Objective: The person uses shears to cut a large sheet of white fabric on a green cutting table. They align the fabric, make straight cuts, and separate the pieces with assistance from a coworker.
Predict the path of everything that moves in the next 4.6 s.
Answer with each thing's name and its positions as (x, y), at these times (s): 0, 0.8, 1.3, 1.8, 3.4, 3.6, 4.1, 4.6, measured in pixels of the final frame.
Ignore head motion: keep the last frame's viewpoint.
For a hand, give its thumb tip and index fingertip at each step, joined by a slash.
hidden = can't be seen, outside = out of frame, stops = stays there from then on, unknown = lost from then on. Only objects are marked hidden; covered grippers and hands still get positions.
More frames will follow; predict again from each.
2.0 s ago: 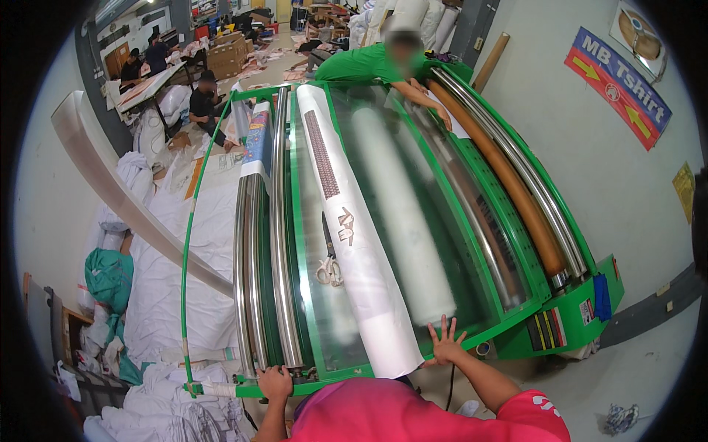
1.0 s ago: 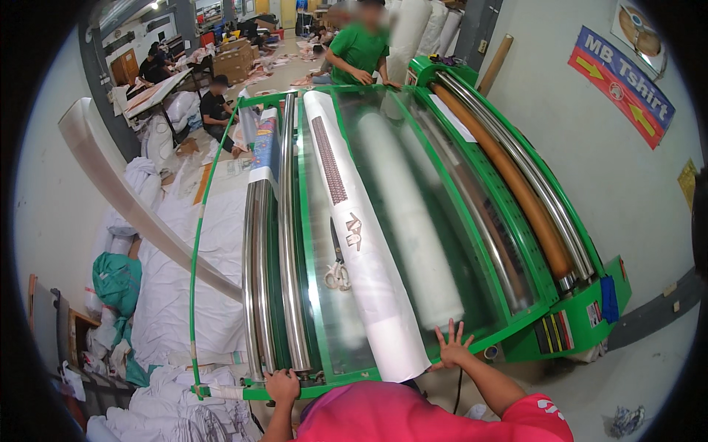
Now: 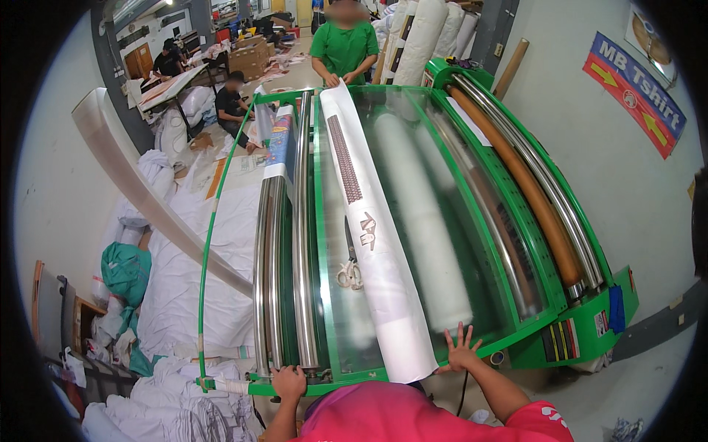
roll of white printed sheet: (368, 228) (368, 228) (385, 215) (391, 198) (454, 180) (458, 177) (459, 180) (467, 182)
left hand: (299, 368)/(293, 371) (299, 367)/(292, 369) (350, 350)/(345, 339) (360, 308)/(349, 301) (321, 311)/(312, 306) (330, 312)/(321, 306) (332, 317)/(325, 310) (322, 320)/(315, 315)
right hand: (434, 376)/(448, 330) (434, 374)/(449, 329) (413, 339)/(414, 330) (415, 344)/(415, 334) (501, 287)/(502, 307) (514, 281)/(512, 301) (481, 299)/(482, 311) (506, 292)/(508, 309)

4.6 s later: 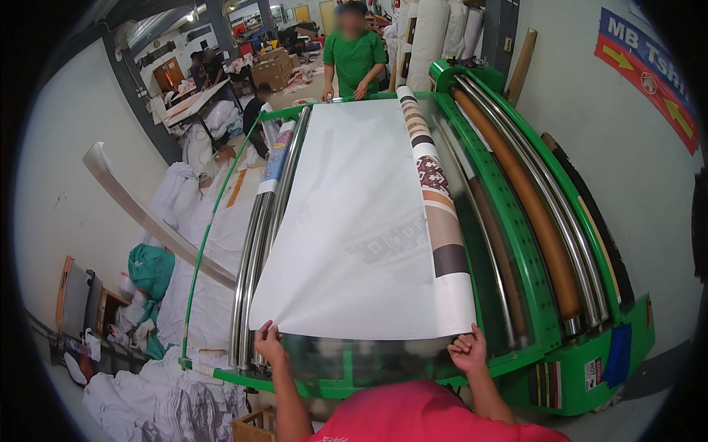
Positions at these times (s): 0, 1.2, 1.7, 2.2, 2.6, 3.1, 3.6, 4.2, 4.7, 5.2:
white-handled shears: hidden hidden (278, 295) (290, 330) (300, 356) (313, 385) (318, 396) (309, 373) (307, 366) (303, 322)
roll of white printed sheet: (436, 197) (454, 195) stops
left hand: (275, 327)/(270, 321) (297, 330)/(294, 325) (329, 312)/(313, 281) (293, 348)/(296, 321) (292, 349)/(299, 323) (302, 349)/(308, 341) (325, 346)/(330, 345) (329, 348)/(332, 348) (329, 349)/(333, 350) (324, 351)/(328, 352)
right hand: (473, 324)/(474, 343) (496, 321)/(496, 323) (359, 366)/(359, 354) (314, 301)/(317, 292) (320, 305)/(324, 297) (373, 407)/(374, 399) (359, 418)/(360, 410) (340, 384)/(342, 386) (339, 378)/(343, 383) (337, 340)/(342, 351)

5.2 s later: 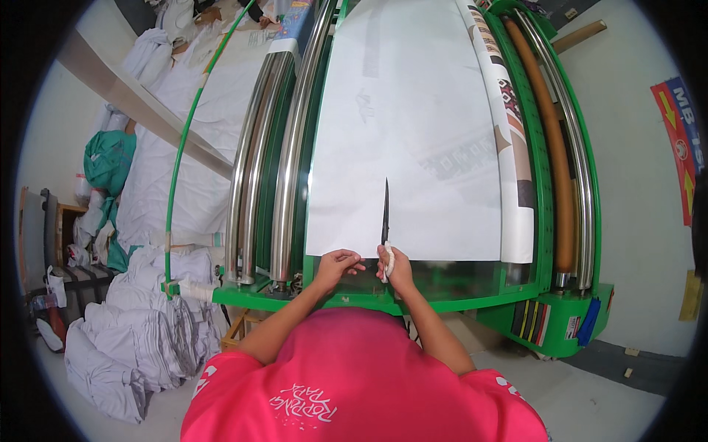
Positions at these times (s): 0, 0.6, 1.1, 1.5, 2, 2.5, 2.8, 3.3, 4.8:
white-handled shears: (385, 234) (385, 142) (385, 97) (387, 88) (419, 202) (396, 221) (396, 227) (419, 207) (411, 245)
long white sheet strip: hidden (348, 134) (352, 123) (357, 109) (359, 108) (426, 83) (435, 93) (418, 69) (344, 101)
left hand: (356, 256)/(359, 257) (353, 266)/(356, 267) (353, 270)/(359, 272) (352, 269)/(359, 271) (367, 230)/(365, 228) (508, 208)/(505, 206) (504, 215)/(501, 214) (517, 176)/(519, 164) (296, 214)/(295, 208)
right hand: (379, 246)/(378, 257) (385, 169)/(385, 187) (388, 113)/(388, 132) (387, 105)/(388, 121) (404, 234)/(410, 232) (398, 252)/(410, 235) (400, 256)/(411, 237) (421, 243)/(430, 232) (403, 258)/(414, 251)

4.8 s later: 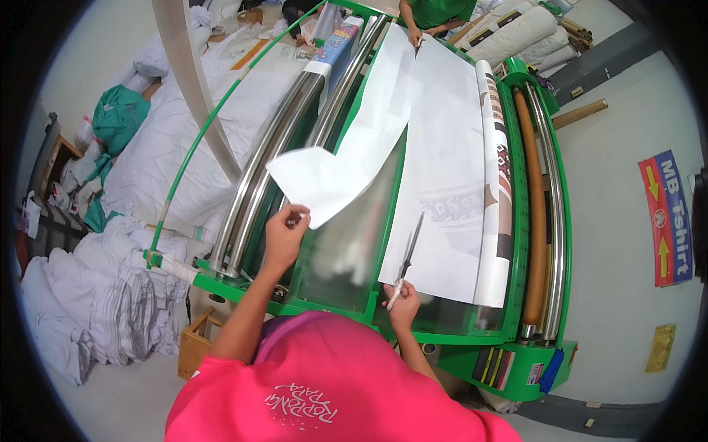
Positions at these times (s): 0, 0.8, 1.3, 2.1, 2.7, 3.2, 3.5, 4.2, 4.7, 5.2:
white-handled shears: (405, 265) (370, 296) (385, 293) (387, 292) (387, 292) (389, 293) (374, 311) (379, 315) (388, 320) (388, 320)
roll of white printed sheet: (497, 177) (497, 177) (497, 177) (497, 177) (497, 177) (497, 177) (497, 177) (497, 177) (520, 193) (523, 191)
long white sheet strip: (371, 133) (375, 148) (378, 148) (378, 148) (375, 143) stops
left hand: (307, 218)/(307, 213) (330, 282)/(339, 263) (329, 282)/(338, 262) (328, 281)/(335, 261) (328, 280)/(328, 259) (328, 279)/(326, 259) unknown
right hand: (387, 286)/(397, 282) (358, 319)/(376, 312) (369, 309)/(380, 312) (369, 306)/(379, 312) (370, 305)/(379, 310) (369, 308)/(380, 311) (368, 332)/(384, 323) (388, 343)/(396, 327) (439, 319)/(444, 313) (497, 290)/(499, 287)

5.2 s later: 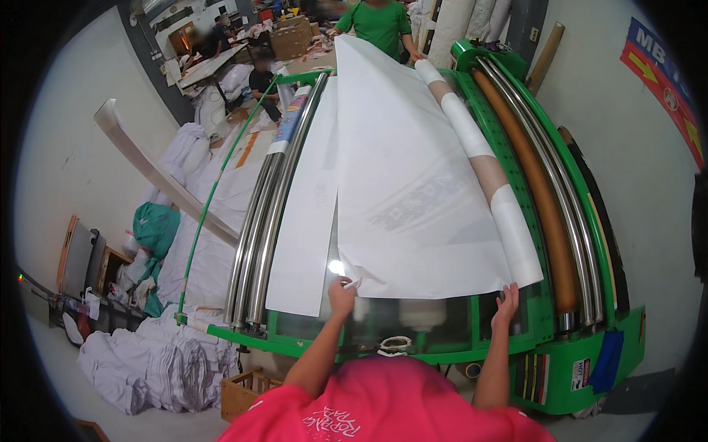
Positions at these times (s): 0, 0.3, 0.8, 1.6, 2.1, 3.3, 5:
roll of white printed sheet: (486, 166) (481, 167) (478, 169) (455, 175) (463, 172) (471, 179) (467, 187)
left hand: (351, 289)/(347, 282) (341, 292)/(330, 283) (267, 272)/(261, 270) (243, 236)/(242, 237) (212, 241)/(212, 240) (142, 238)/(146, 240) (175, 261)/(176, 261)
right hand: (507, 287)/(515, 283) (519, 281)/(525, 288) (521, 281)/(513, 281) (485, 293)/(470, 288) (489, 294)/(482, 289) (495, 301)/(484, 296) (513, 302)/(497, 298)

